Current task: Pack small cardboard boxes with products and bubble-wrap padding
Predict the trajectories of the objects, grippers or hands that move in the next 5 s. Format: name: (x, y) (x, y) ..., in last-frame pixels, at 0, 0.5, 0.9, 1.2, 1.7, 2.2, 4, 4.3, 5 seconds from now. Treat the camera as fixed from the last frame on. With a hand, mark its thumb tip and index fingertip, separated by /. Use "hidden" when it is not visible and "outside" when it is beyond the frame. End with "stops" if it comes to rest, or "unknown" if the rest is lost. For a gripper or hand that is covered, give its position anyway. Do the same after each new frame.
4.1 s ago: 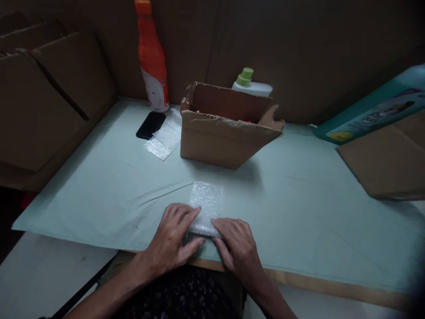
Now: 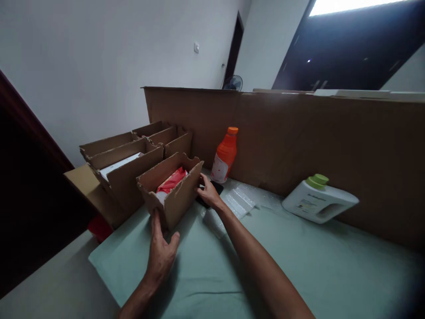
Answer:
small cardboard box with red packets: (171, 191) (188, 173) (187, 161) stops
bubble wrap sheet: (231, 209) (231, 209) (231, 209) (231, 209) (265, 242) (237, 258) (250, 198) stops
right hand: (194, 190)/(194, 174) (198, 177)/(200, 169) unknown

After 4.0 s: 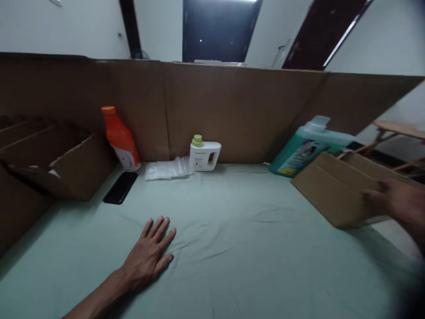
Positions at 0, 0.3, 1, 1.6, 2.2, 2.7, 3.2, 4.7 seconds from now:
small cardboard box with snack packets and torn flap: hidden (333, 201) (218, 229) (196, 198) (193, 193) (195, 193) (195, 193) (177, 183)
bubble wrap sheet: (169, 169) (169, 169) (169, 169) (169, 169) (169, 169) (167, 168) (133, 172) (190, 271)
left hand: (169, 255)/(177, 231) (169, 255)/(176, 231) (165, 269)/(158, 228) (163, 243)/(156, 209) (150, 230)/(154, 197) (178, 159)/(175, 157) (112, 168)/(112, 170) (150, 218)/(146, 196)

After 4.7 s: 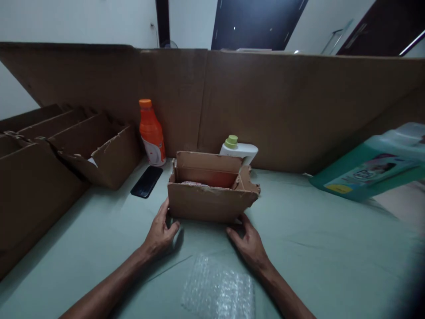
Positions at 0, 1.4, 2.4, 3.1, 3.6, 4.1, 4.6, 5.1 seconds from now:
small cardboard box with snack packets and torn flap: (209, 189) (207, 200) stops
bubble wrap sheet: (218, 288) (208, 270) (209, 265) (218, 256) stops
bubble wrap sheet: hidden hidden hidden (177, 168) (188, 165) (127, 219) (112, 272) (110, 315)
left hand: (177, 220)/(173, 196) (166, 251)/(164, 229) (177, 282)/(188, 270) (173, 165)/(172, 161) (182, 159)/(179, 156) (102, 229)/(99, 237) (64, 301)/(74, 273) (68, 311)/(77, 304)
right hand: (228, 225)/(229, 210) (250, 265)/(250, 246) (240, 298)/(232, 282) unknown

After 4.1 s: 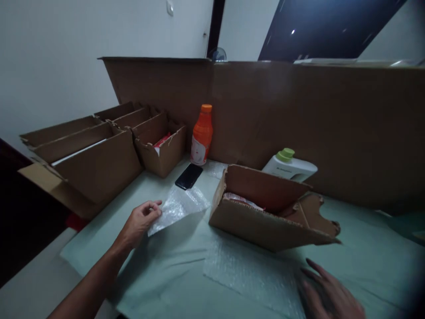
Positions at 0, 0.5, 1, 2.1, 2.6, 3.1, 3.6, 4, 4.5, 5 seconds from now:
small cardboard box with snack packets and torn flap: (269, 213) (269, 213) (269, 213) (269, 213) (269, 213) (269, 213) (269, 213) (269, 213) (269, 213) (259, 203)
bubble wrap sheet: (252, 275) (252, 275) (252, 275) (252, 275) (252, 275) (252, 275) (252, 275) (247, 310) hidden hidden
bubble wrap sheet: (178, 206) (157, 247) (160, 281) outside outside (222, 283) (219, 284) (216, 280) (225, 283) (235, 302)
left hand: (161, 209)/(157, 215) (129, 256)/(132, 237) (133, 264)/(136, 262) outside/(165, 288) (173, 310)/(176, 309) (206, 233)/(206, 208) (200, 230)/(204, 208) (189, 237)/(188, 234) (191, 242)/(193, 223) (221, 218)/(216, 194)
right hand: (304, 282)/(299, 270) (203, 250)/(199, 241) (193, 279)/(188, 255) outside outside/(262, 305) (288, 286)/(289, 266) (278, 266)/(274, 250) (254, 305)/(251, 291) (266, 299)/(266, 285) (274, 265)/(280, 244)

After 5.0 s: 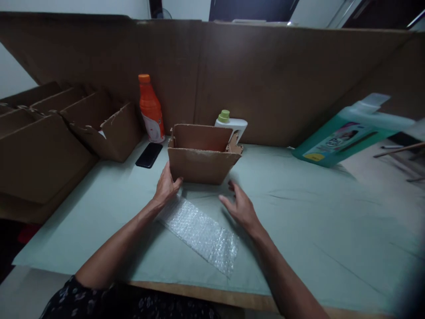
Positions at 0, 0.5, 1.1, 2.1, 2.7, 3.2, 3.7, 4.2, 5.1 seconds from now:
small cardboard box with snack packets and torn flap: (203, 156) (199, 146) stops
bubble wrap sheet: (198, 232) (194, 232) (194, 240) (193, 235) (191, 221) (195, 228) (197, 223) (199, 219) (224, 230)
left hand: (181, 179)/(174, 161) (165, 189)/(167, 180) (178, 223)/(173, 206) (165, 273)/(191, 256) (178, 240)/(183, 222) (179, 265)/(185, 243) (185, 251)/(189, 232) (186, 231)/(184, 212) (188, 177)/(189, 153)
right hand: (221, 199)/(226, 185) (215, 215)/(215, 205) (208, 248)/(209, 244) (216, 300)/(201, 277) (213, 242)/(210, 233) (201, 258)/(193, 251) (202, 253)/(194, 244) (204, 240)/(198, 230) (225, 227)/(220, 218)

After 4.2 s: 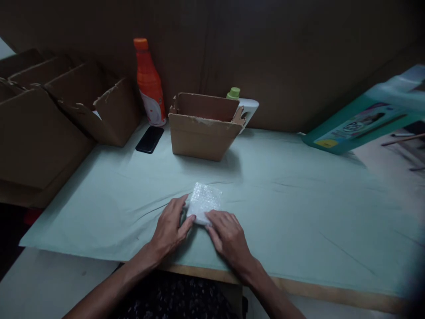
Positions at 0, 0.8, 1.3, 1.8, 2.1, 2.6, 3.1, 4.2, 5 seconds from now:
small cardboard box with snack packets and torn flap: (204, 128) (204, 128) (208, 143) (204, 189) (205, 187) (208, 188) (215, 187) (71, 165) (59, 151)
bubble wrap sheet: (205, 204) (232, 213) (285, 201) (230, 165) (197, 159) (115, 144) (16, 125) stops
left hand: (191, 216)/(189, 198) (194, 162)/(196, 134) (185, 151)/(194, 155) (169, 202)/(185, 201) (171, 204)/(183, 205) (170, 199)/(183, 203) (157, 199)/(142, 171) (64, 195)/(44, 191) (101, 198)/(75, 192)
right hand: (210, 225)/(204, 215) (232, 213)/(226, 204) (279, 210)/(278, 200) (243, 178)/(243, 172) (215, 181)/(213, 185) (217, 182)/(215, 185) (258, 211)/(260, 188) (119, 160)/(112, 145) (143, 179)/(139, 169)

